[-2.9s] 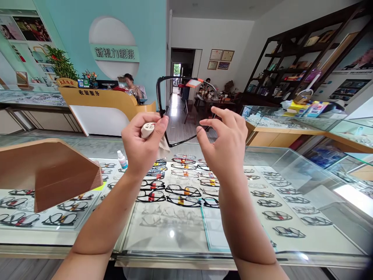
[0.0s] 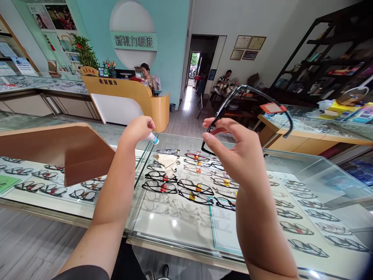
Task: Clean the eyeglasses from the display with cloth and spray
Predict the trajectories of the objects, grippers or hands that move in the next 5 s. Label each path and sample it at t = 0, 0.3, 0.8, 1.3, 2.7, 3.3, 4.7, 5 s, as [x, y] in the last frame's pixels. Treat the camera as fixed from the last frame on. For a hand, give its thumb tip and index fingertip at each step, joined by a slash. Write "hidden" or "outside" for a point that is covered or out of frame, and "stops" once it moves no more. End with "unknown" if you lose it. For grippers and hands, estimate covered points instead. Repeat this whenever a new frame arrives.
black eyeglasses with red tag: [217, 118] [209, 123] [210, 124] [206, 124] [193, 132] [205, 120] [212, 118] [213, 118]
small white spray bottle with blue label: [152, 138] [180, 127] [183, 120] [180, 115] [186, 122] [202, 126] [149, 143] [148, 145]
left hand: [150, 135]/[154, 131] [171, 118]/[166, 115] [172, 106]/[164, 104] [171, 88]/[173, 97] [181, 101]/[178, 128] [200, 118]/[187, 139] [148, 142]/[146, 135] [146, 144]/[144, 136]
right hand: [204, 134]/[206, 128] [195, 138]/[196, 131] [196, 139]/[196, 134] [190, 143]/[192, 136] [189, 138]/[176, 140] [204, 121]/[195, 124] [215, 116]/[202, 118] [216, 116]/[202, 119]

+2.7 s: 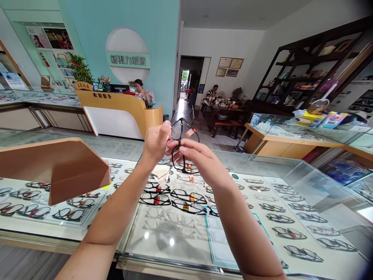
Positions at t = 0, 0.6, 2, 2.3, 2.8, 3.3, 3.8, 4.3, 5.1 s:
black eyeglasses with red tag: [180, 143] [191, 132] [197, 130] [197, 130] [198, 130] [200, 130] [201, 129] [200, 129] [191, 136]
beige cleaning cloth: [160, 171] [160, 171] [160, 171] [160, 171] [160, 171] [162, 175] [168, 153] [189, 156] [187, 157]
small white spray bottle with blue label: [169, 136] [178, 140] [141, 154] [140, 156] [145, 148] stops
left hand: [169, 116]/[168, 139] [186, 130]/[177, 149] [141, 153]/[139, 146] [139, 156]/[137, 148] [160, 159]/[156, 157] [162, 172]/[164, 169] [164, 137]/[167, 141] [185, 137]/[179, 137] [187, 139]/[184, 133]
right hand: [177, 149]/[166, 151] [190, 132]/[183, 136] [199, 129]/[188, 130] [199, 128]/[188, 131] [200, 128]/[190, 130] [202, 127]/[190, 130] [203, 128]/[192, 129] [200, 131]/[191, 132] [188, 135]/[180, 138]

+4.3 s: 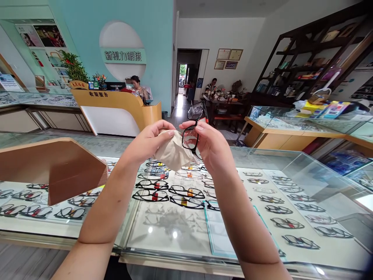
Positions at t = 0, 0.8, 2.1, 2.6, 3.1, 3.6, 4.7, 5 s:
black eyeglasses with red tag: [194, 124] [184, 132] [190, 127] [191, 124] [194, 123] [192, 130] [222, 125] [203, 119]
beige cleaning cloth: [174, 152] [173, 153] [180, 147] [184, 143] [188, 140] [182, 143] [216, 166] [194, 145]
left hand: [179, 132]/[174, 133] [181, 135]/[179, 129] [180, 127]/[175, 139] [194, 131]/[182, 146] [199, 137]/[194, 135] [194, 135]/[188, 145] [225, 148]/[215, 139] [208, 132]/[198, 141]
right hand: [193, 126]/[185, 128] [182, 131]/[174, 134] [183, 127]/[182, 139] [188, 124]/[178, 127] [195, 122]/[179, 125] [193, 131]/[170, 136] [230, 121]/[189, 124] [206, 120]/[176, 128]

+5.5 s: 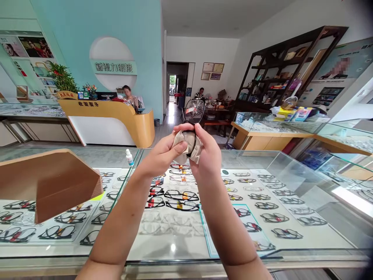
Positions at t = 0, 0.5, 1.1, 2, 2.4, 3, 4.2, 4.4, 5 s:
black eyeglasses with red tag: [193, 124] [191, 124] [191, 125] [176, 142] [176, 142] [175, 144] stops
beige cleaning cloth: [186, 145] [183, 144] [175, 141] [167, 131] [166, 132] [164, 131] [164, 132] [165, 134] [166, 136]
left hand: [191, 143]/[188, 150] [196, 138]/[189, 143] [173, 122]/[177, 138] [170, 127]/[167, 137] [178, 140]/[174, 130] [178, 128]/[175, 129] [176, 125]/[172, 131] [181, 134]/[174, 130] [166, 119]/[169, 132]
right hand: [195, 122]/[181, 128] [192, 121]/[175, 128] [196, 118]/[183, 128] [174, 135]/[171, 153] [175, 136]/[172, 153] [172, 138]/[170, 159] [174, 141]/[170, 159] [176, 139]/[172, 156] [175, 141]/[173, 159]

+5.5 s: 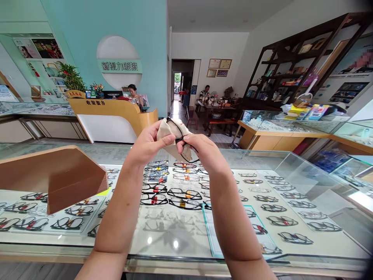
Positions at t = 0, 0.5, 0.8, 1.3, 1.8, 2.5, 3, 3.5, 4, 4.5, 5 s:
black eyeglasses with red tag: [182, 140] [180, 144] [180, 144] [184, 139] [180, 143] [195, 126] [201, 122] [195, 121] [197, 120] [188, 123] [205, 124]
beige cleaning cloth: [172, 135] [170, 136] [171, 135] [175, 134] [171, 135] [175, 130] [184, 138] [186, 141] [189, 143] [179, 141] [158, 139]
left hand: [180, 137]/[178, 131] [183, 129]/[178, 129] [170, 117]/[174, 131] [185, 137]/[182, 128] [180, 122]/[176, 129] [163, 114]/[176, 119] [180, 122]/[187, 134] [189, 127]/[191, 137] [203, 142]/[197, 134] [182, 124]/[187, 132] [156, 120]/[163, 117]
right hand: [183, 136]/[180, 154] [179, 139]/[178, 156] [179, 138]/[178, 157] [185, 135]/[181, 153] [179, 139]/[178, 157] [201, 121]/[188, 126] [207, 118]/[194, 116] [198, 119]/[179, 124] [200, 118]/[184, 124] [188, 123]/[170, 127] [210, 117]/[197, 135]

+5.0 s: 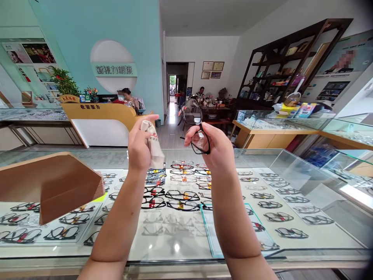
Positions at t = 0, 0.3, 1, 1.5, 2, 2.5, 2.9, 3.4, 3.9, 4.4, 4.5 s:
black eyeglasses with red tag: [197, 126] [188, 134] [187, 148] [177, 126] [170, 117] [172, 118] [173, 117] [174, 116] [178, 117] stops
beige cleaning cloth: [153, 142] [151, 153] [152, 142] [136, 141] [132, 138] [138, 144] [141, 141] [142, 139] [146, 138] stops
left hand: [150, 123]/[157, 120] [144, 117]/[152, 140] [182, 154]/[173, 123] [172, 139]/[144, 106] [165, 131]/[137, 106] [168, 136]/[141, 110] [166, 128]/[141, 107] [163, 126]/[143, 112] [169, 126]/[151, 116] stops
right hand: [202, 119]/[190, 137] [191, 129]/[183, 147] [190, 145]/[189, 169] [200, 138]/[203, 117] [190, 134]/[201, 109] [194, 132]/[203, 109] [193, 130]/[205, 109] [193, 129]/[206, 107] [197, 129]/[211, 105] [198, 128]/[208, 106] [198, 128]/[207, 106]

